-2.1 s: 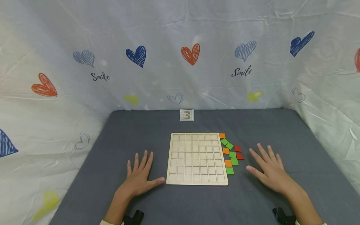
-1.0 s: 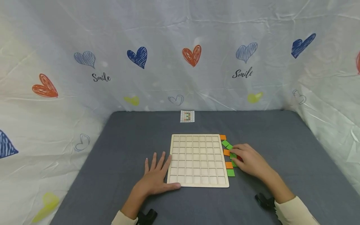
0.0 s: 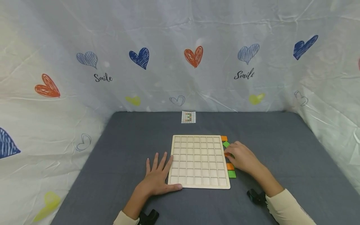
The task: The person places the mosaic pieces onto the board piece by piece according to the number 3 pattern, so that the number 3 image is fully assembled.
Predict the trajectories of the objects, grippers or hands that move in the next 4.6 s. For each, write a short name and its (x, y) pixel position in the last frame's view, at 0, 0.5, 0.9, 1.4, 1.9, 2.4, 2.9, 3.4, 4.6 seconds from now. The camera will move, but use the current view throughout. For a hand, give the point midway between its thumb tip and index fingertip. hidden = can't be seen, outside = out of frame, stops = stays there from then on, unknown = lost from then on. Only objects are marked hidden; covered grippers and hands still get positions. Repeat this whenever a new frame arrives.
orange square tile: (227, 154) (227, 153) (223, 151) (215, 149) (207, 147) (201, 146) (196, 146) (192, 145) (190, 145)
right hand: (224, 156) (225, 155) (219, 153) (210, 151) (203, 150) (197, 149) (192, 150) (189, 148) (192, 152)

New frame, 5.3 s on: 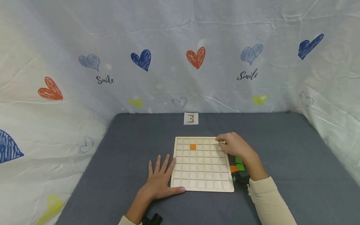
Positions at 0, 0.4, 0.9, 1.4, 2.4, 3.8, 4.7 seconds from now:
green square tile: (230, 146) (230, 146) (229, 146) (230, 145) (214, 147) (202, 149) (199, 148)
right hand: (216, 143) (228, 145) (227, 148) (229, 146) (213, 147) (202, 149) (200, 155)

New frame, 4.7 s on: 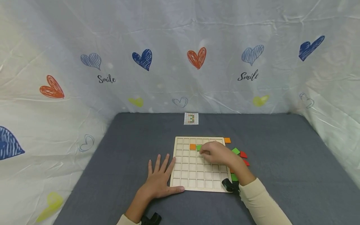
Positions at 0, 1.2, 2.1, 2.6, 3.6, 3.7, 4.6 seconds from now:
red quarter-circle tile: (244, 155) (244, 155) (244, 155) hidden hidden hidden (228, 144)
right hand: (200, 155) (203, 158) (204, 158) (220, 150) (243, 155) (244, 155) (226, 147)

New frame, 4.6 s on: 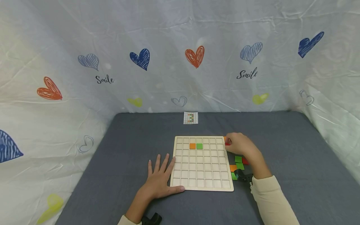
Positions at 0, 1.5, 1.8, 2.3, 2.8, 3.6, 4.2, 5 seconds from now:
red quarter-circle tile: (228, 142) (209, 148) (207, 147) stops
right hand: (225, 146) (209, 148) (207, 148) (206, 148) (205, 148) (211, 145) (231, 145) (232, 149)

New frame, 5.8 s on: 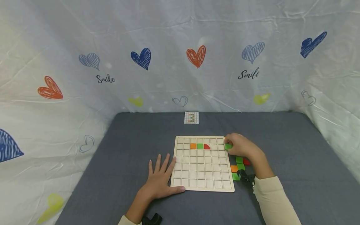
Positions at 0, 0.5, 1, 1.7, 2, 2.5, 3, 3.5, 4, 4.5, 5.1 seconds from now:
green square tile: (228, 147) (221, 148) (218, 151) (214, 152) (211, 153) (207, 154) stops
right hand: (226, 148) (220, 149) (217, 152) (211, 154) (209, 153) (205, 155) (205, 154) (206, 154) (207, 158) (218, 169) (238, 169)

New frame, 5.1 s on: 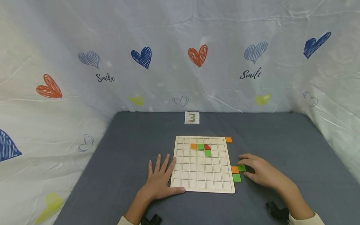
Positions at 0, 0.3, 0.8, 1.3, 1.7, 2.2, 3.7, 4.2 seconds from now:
green square tile: hidden hidden (252, 160) (248, 159) (246, 162) (244, 164) hidden hidden
orange square tile: (235, 170) (235, 170) (235, 170) (235, 170) (235, 170) (235, 170) (235, 167) (230, 165)
right hand: (239, 170) (244, 165) (249, 166) (246, 163) (243, 164) (242, 165) (232, 168) (227, 166)

